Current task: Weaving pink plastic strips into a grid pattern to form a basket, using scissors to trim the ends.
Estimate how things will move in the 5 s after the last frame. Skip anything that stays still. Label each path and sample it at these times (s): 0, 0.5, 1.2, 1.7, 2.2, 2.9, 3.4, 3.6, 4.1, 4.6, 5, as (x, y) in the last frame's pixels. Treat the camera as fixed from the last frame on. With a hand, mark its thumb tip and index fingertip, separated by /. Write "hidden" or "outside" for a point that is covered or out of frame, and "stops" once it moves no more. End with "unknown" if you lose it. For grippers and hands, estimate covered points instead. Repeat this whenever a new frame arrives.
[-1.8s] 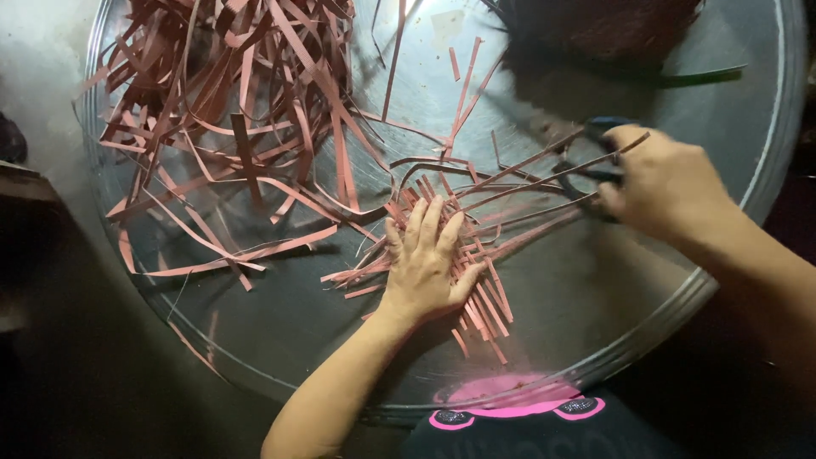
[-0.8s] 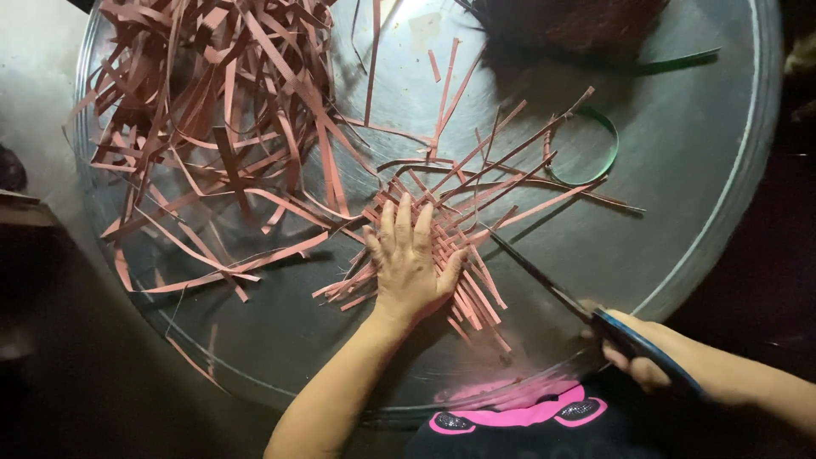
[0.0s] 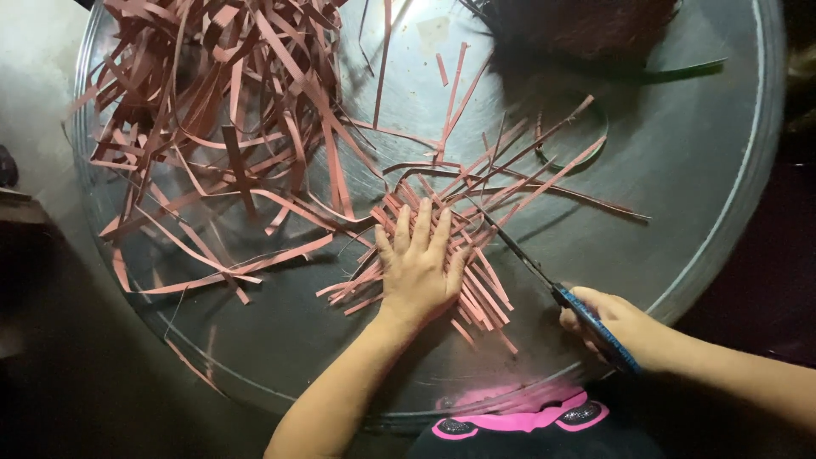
scissors with dark blue handles: (553, 288) (555, 290) (552, 289) (538, 267) (533, 261) (541, 265) (534, 247) (534, 246) (580, 260) (610, 252) (613, 251)
left hand: (465, 251)/(446, 209) (466, 252)/(445, 210) (466, 253)/(440, 208) (467, 256)/(441, 210) (469, 255)/(441, 210) (469, 256)/(441, 211) (469, 255)/(441, 211) (470, 255)/(441, 210) (461, 258)/(440, 214) (387, 296)/(383, 278) (417, 321)/(418, 305)
right hand: (576, 324)/(573, 326) (546, 329)/(584, 329) (542, 329)/(578, 328) (537, 308)/(545, 314) (524, 296)/(546, 305) (538, 296)/(560, 313) (533, 265)/(553, 295) (530, 256)/(548, 290) (568, 301)/(594, 299) (596, 301)/(607, 293) (598, 303)/(609, 293)

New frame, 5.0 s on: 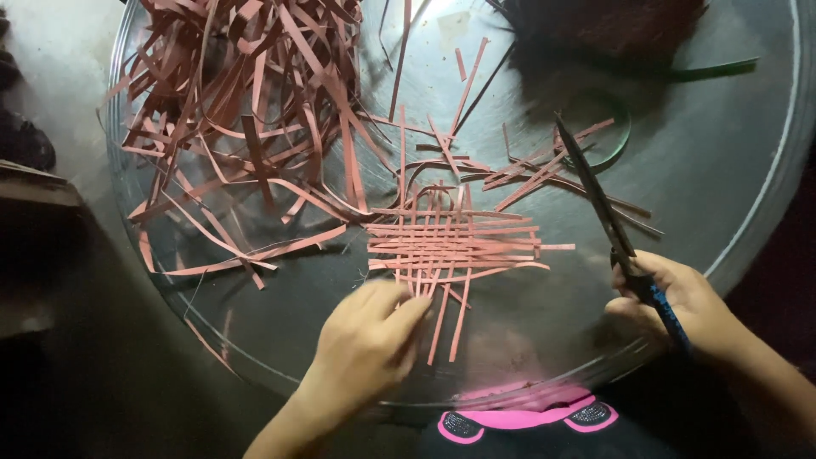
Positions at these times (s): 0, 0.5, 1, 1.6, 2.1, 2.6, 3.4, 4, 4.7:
scissors with dark blue handles: (625, 252) (626, 260) (629, 250) (656, 317) (646, 320) (602, 292) (582, 279) (577, 273) (585, 278)
woven grid of pink strips: (436, 245) (438, 245) (461, 255) (474, 254) (482, 256) (476, 258) stops
left hand: (420, 312)/(421, 297) (391, 215)/(387, 219) (419, 245)/(416, 232) (486, 301)/(483, 253) (500, 296)/(501, 242) (506, 301)/(501, 240) stops
right hand: (606, 305)/(619, 295) (612, 320)/(622, 305) (610, 310)/(623, 289) (697, 390)/(657, 338) (702, 396)/(649, 328) (635, 360)/(605, 308) (584, 308)/(601, 324) (583, 302)/(603, 318) (593, 314)/(610, 321)

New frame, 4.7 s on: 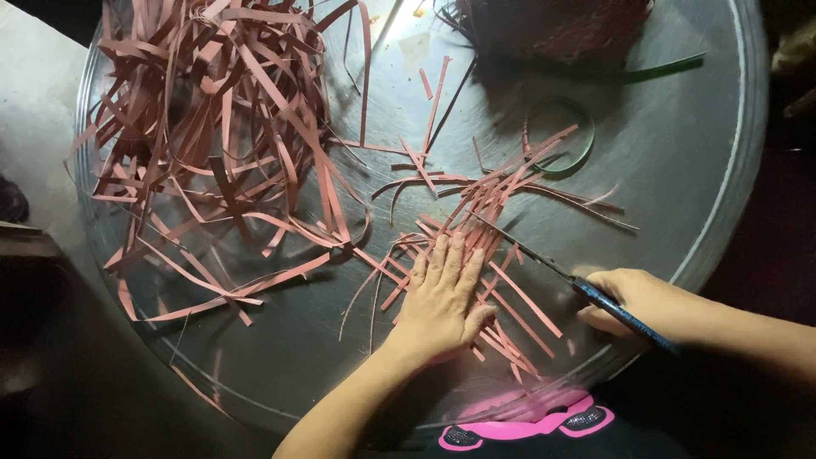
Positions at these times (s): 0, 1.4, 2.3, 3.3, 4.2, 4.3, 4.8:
scissors with dark blue handles: (569, 278) (552, 264) (553, 266) (548, 259) (563, 254) stops
right hand: (581, 313)/(598, 318) (569, 300)/(576, 299) (567, 299)/(574, 305) (545, 292)/(576, 293) (564, 279)/(584, 289) (558, 277)/(574, 289) (546, 281)/(581, 292)

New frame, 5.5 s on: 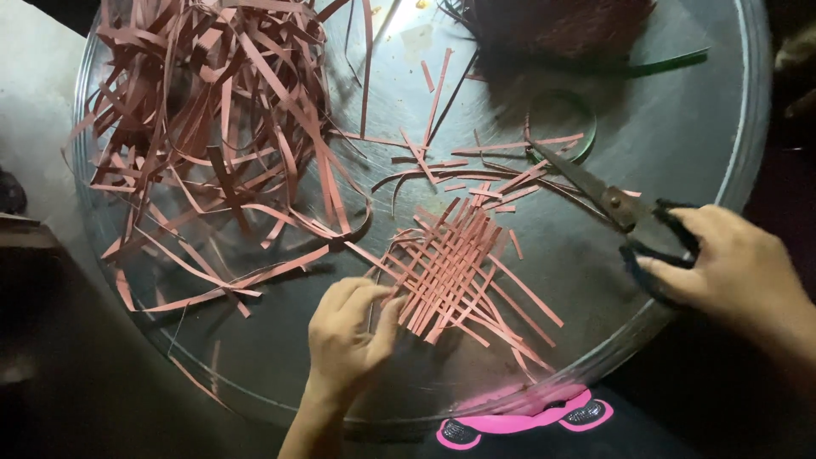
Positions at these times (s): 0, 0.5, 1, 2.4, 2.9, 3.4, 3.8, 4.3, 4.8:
scissors with dark blue handles: (622, 210) (630, 210) (657, 185) (601, 173) (607, 168) stops
green plastic strip ring: (561, 128) (561, 128) (561, 128) (561, 128) (561, 128) (561, 128) (560, 126) (563, 105) (616, 66)
left hand: (401, 299)/(391, 295) (421, 296)/(456, 279) (471, 285)/(462, 240) (484, 275)/(482, 230) (487, 281)/(483, 231) (493, 291)/(483, 232) (491, 300)/(491, 243) (459, 361)/(425, 339) (451, 321)/(446, 320)
right hand: (647, 265)/(667, 220) (648, 266)/(661, 220) (661, 241)/(685, 200) (616, 226)/(642, 185) (500, 242)/(504, 238) (514, 208)/(521, 217) (578, 103)/(566, 86) (570, 86)/(574, 79) (650, 34)/(643, 28)

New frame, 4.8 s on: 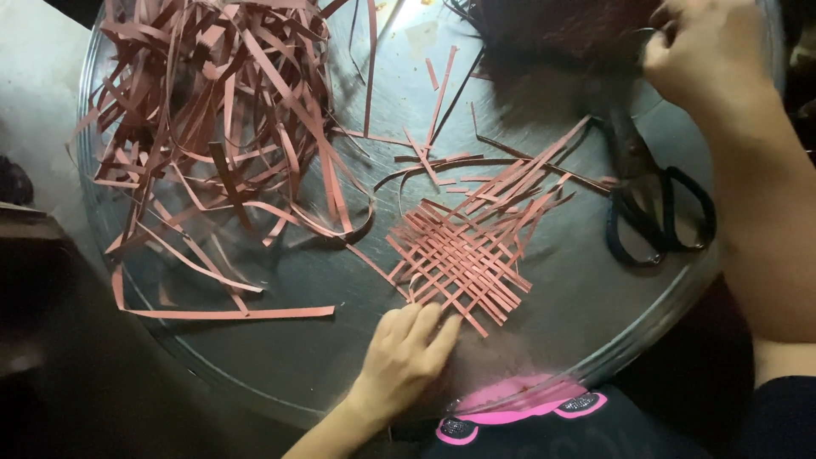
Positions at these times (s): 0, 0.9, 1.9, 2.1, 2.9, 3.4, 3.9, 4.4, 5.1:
woven grid of pink strips: (462, 258) (472, 235) (478, 245) (478, 245) (447, 229) (444, 230) (438, 233) (457, 237) (459, 236)
green plastic strip ring: (625, 64) (517, 109) (460, 196) (461, 192) (457, 217) (444, 221) (439, 229) (435, 242) (446, 244)
left hand: (451, 321)/(446, 320) (469, 275)/(491, 246) (454, 360)/(457, 346) (473, 347)/(469, 307) (416, 231)/(412, 199) (410, 232)/(410, 214) (422, 244)/(414, 216) (420, 238)/(417, 224) (417, 241)/(420, 227)
right hand: (660, 31)/(654, 25) (564, 86)/(549, 61) (474, 179)/(481, 176) (474, 173)/(490, 179) (472, 198)/(457, 166) (464, 217)/(440, 173) (461, 220)/(437, 187) (453, 238)/(453, 173) (441, 204)/(444, 203)

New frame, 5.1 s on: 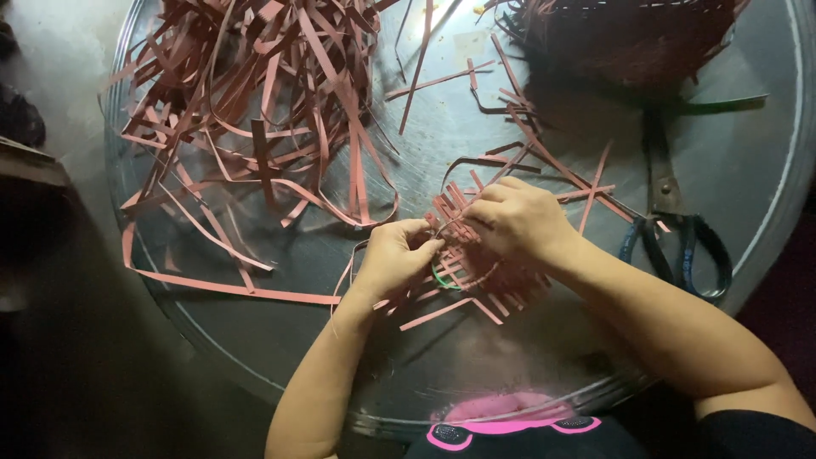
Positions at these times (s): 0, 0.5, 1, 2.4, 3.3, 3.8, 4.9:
green plastic strip ring: (465, 254) (463, 251) (461, 250) (499, 202) hidden hidden hidden
left hand: (436, 246)/(440, 233) (437, 239)/(444, 232) (438, 237)/(447, 224) (424, 228)/(431, 211) (427, 243)/(424, 233) (440, 240)/(437, 236) (447, 242)/(437, 233)
right hand: (468, 214)/(471, 214) (464, 221)/(473, 157) (461, 220)/(457, 186) (513, 171)/(507, 170) (511, 164)/(517, 152) (486, 219)/(476, 212) (490, 181)/(487, 177)

